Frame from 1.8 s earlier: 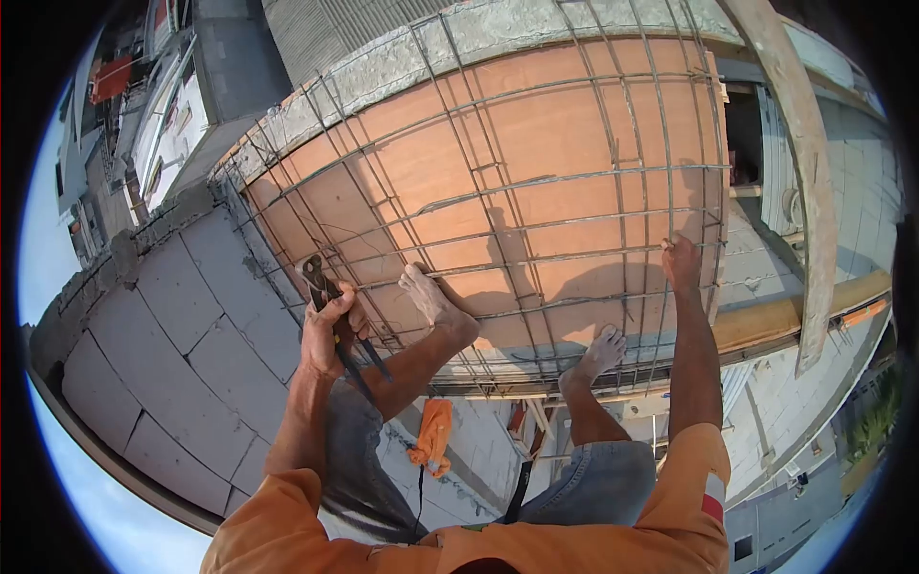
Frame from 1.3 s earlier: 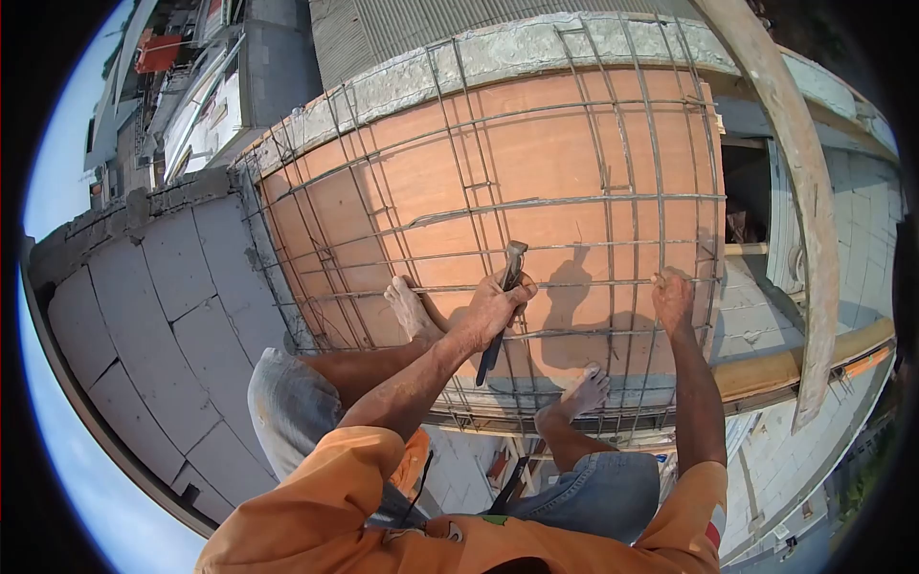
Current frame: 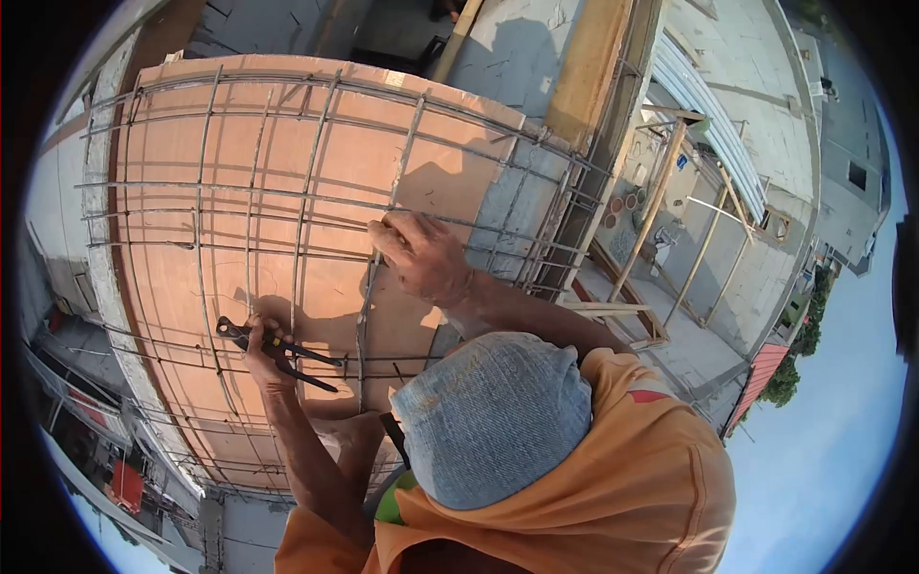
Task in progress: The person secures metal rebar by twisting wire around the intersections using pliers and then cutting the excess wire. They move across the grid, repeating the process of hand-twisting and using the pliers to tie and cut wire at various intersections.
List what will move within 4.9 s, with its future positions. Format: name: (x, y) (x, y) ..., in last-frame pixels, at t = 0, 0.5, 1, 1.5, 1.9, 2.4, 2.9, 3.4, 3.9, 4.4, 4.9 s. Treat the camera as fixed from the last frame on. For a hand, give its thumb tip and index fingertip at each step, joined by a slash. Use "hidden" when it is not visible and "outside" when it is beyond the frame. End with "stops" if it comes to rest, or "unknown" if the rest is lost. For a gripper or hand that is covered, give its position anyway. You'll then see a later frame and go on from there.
blue-handled pliers: (270, 349) (266, 342) (268, 343) (266, 342) (263, 341) (273, 346) (261, 351) (259, 353) (258, 359) (227, 377) outside
straight steel rebar rod: (294, 250) (329, 201) (325, 202) (341, 202) (340, 203) (314, 222) (234, 182) (226, 176) (233, 151) (152, 192) (119, 328)
left hand: (258, 315)/(265, 316) (256, 313)/(263, 312) (255, 314)/(261, 310) (256, 313)/(263, 307) (256, 312)/(264, 306) (256, 312)/(263, 313) (246, 325)/(256, 320) (245, 327)/(253, 323) (244, 335)/(253, 332) (218, 364)/(222, 354) unknown
right hand: (388, 246)/(377, 223) (441, 214)/(448, 193) (433, 226)/(432, 208) (435, 226)/(431, 210) (434, 226)/(430, 210) (429, 224)/(426, 207) (412, 217)/(406, 207) (404, 218)/(400, 209) (413, 202)/(413, 195) (226, 148)/(227, 133) (111, 269)/(106, 248)

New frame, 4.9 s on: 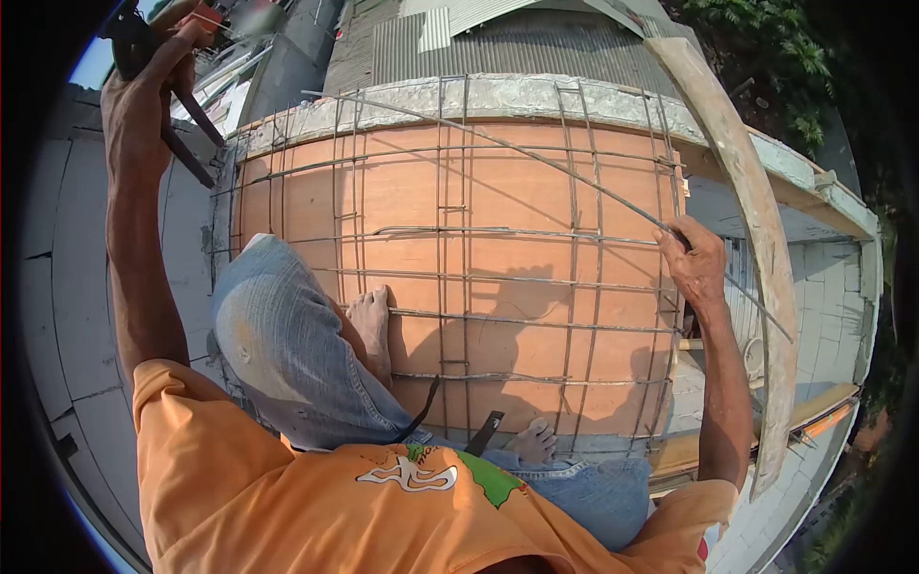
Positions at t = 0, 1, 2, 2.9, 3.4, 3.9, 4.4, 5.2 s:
blue-handled pliers: (161, 89) (352, 189) (362, 188) (360, 191) (356, 190) (381, 196) (374, 253) (369, 258)
straight steel rebar rod: (577, 178) (440, 175) (476, 185) (475, 188) (466, 188) (450, 188) stops
thin tie wire: hidden (529, 307) (529, 307) (529, 307) (529, 307) (529, 307) (498, 312) (472, 234)
left hand: (180, 34)/(189, 18) (366, 180)/(357, 176) (367, 190)/(364, 184) (369, 193)/(365, 191) (367, 188)/(365, 182) (412, 188)/(400, 191) (393, 256)/(393, 236) (419, 259)/(412, 265)
right hand: (661, 231)/(670, 227) (532, 166)/(543, 164) (544, 179)/(547, 174) (539, 190)/(542, 194) (537, 185)/(539, 186) (585, 253)/(587, 249) (512, 306)/(503, 297) (495, 187)/(494, 193)

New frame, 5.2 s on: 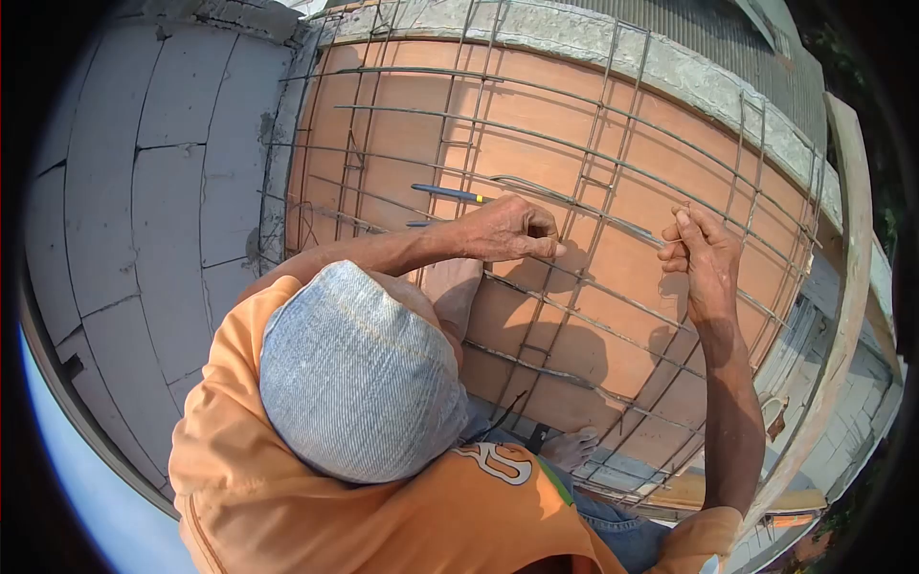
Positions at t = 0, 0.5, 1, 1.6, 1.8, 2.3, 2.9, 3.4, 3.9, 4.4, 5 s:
thin tie wire: (632, 247) (614, 264) (602, 266) (557, 209) (587, 204) (603, 195) (573, 225) (576, 248) (587, 210) (617, 212) (679, 172)
left hand: (559, 252)/(539, 246) (437, 242)/(431, 213) (449, 249)/(447, 242) (529, 213)/(525, 232) (558, 222)/(550, 235) (569, 173)/(577, 180) (573, 183)/(572, 193) (579, 216)/(579, 224) (584, 186)/(589, 197) (586, 167)/(594, 182) (658, 140)/(654, 156)
right hand: (684, 209)/(673, 209) (636, 233)/(630, 234) (613, 247)/(603, 252) (604, 213)/(580, 217) (624, 201)/(600, 200) (605, 200)/(584, 214) (565, 248)/(552, 266) (559, 277)/(554, 299) (583, 215)/(572, 236) (607, 241)/(613, 240) (670, 213)/(672, 234)

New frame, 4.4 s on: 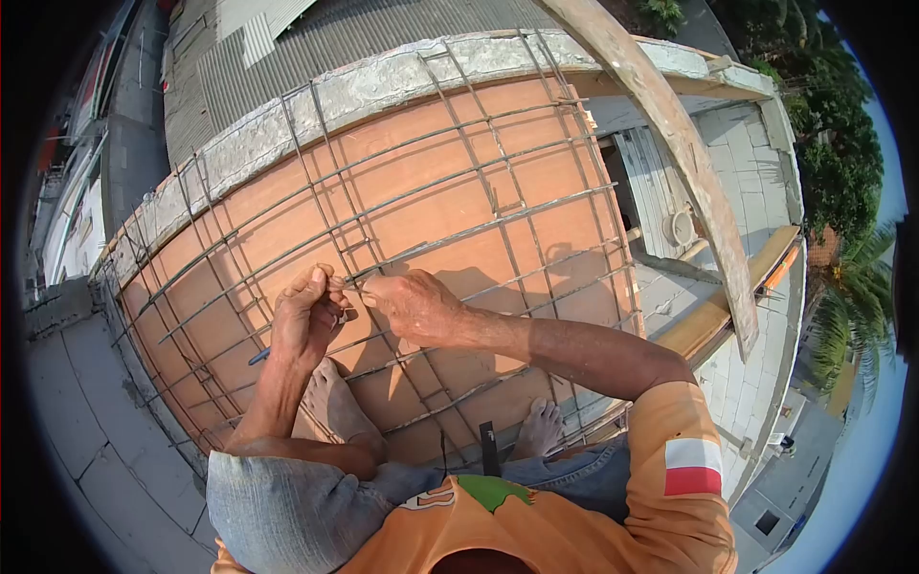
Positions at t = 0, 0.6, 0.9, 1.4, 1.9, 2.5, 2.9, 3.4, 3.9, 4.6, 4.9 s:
thin tie wire: (352, 287) (364, 225) (340, 229) (343, 193) (318, 166) (340, 157) (623, 177) (584, 140) (577, 139) (572, 144) (579, 142)
left hand: (318, 264)/(333, 268) (335, 203)/(349, 211) (312, 183)/(325, 191) (324, 168)/(336, 175) (303, 144)/(313, 153) (318, 139)/(330, 153) (469, 106)/(461, 107) (559, 124)/(554, 122) (569, 132)/(571, 141) (558, 136)/(557, 140) (565, 130)/(564, 134)
right hand: (380, 298)/(384, 293) (398, 237)/(416, 248) (380, 244)/(391, 242) (358, 200)/(366, 203) (352, 178)/(349, 168) (380, 176)/(379, 164) (635, 178)/(631, 178) (596, 164)/(598, 166) (587, 156)/(591, 153) (587, 154)/(588, 152) (597, 158)/(596, 156)

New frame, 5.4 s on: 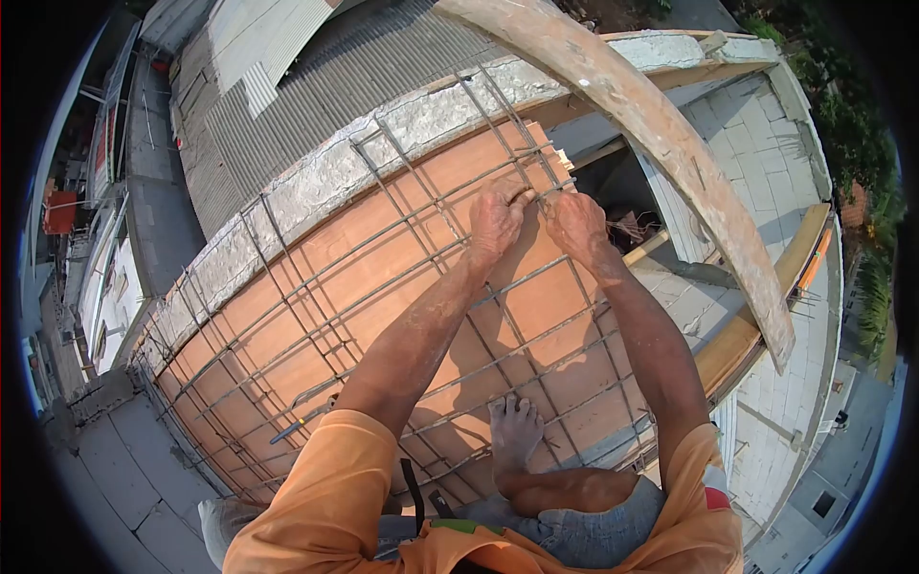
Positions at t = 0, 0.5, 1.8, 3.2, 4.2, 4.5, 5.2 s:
blue-handled pliers: (309, 418) (309, 418) (309, 418) (310, 418) (342, 372) (481, 286) (580, 229)
left hand: (529, 188)/(526, 182) (528, 207)/(534, 189) (530, 205)/(536, 194) (320, 417)/(313, 400) (314, 361)/(334, 354) (452, 264)/(460, 258) (561, 216)/(572, 216)
right hand: (551, 210)/(556, 207) (558, 212)/(569, 213) (549, 198)/(561, 215) (439, 374)/(433, 366) (365, 425)/(358, 380) (499, 300)/(516, 295) (612, 206)/(616, 198)

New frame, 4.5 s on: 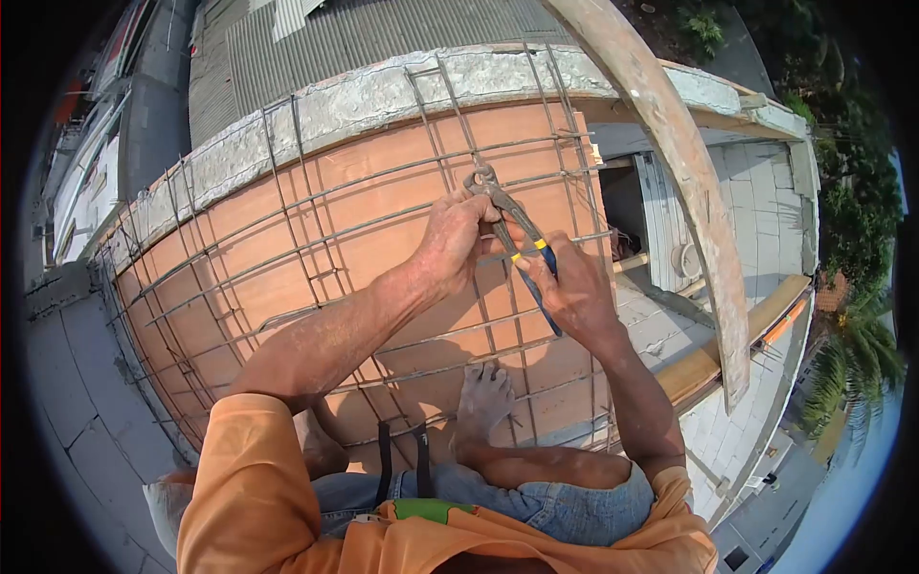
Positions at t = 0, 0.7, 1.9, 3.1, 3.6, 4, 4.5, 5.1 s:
blue-handled pliers: (517, 237) (601, 210) (601, 207) (604, 209) (594, 218) (606, 214) (608, 221) (612, 210)
thin tie wire: (589, 171) (589, 171) (575, 172) (574, 169) (572, 171) (575, 173) (569, 174) (566, 165)
left hand: (493, 208)/(502, 205) (590, 200)/(598, 204) (587, 203)/(595, 214) (591, 168)/(607, 209) (608, 178)/(608, 192) (607, 176)/(609, 193) (547, 191)/(548, 168) (559, 172)/(563, 159)
right hand: (531, 255)/(545, 255) (639, 205)/(643, 200) (644, 245)/(637, 198) (636, 239)/(604, 238) (622, 252)/(611, 257) (615, 258)/(641, 234) (627, 248)/(638, 238) (638, 245)/(648, 226)

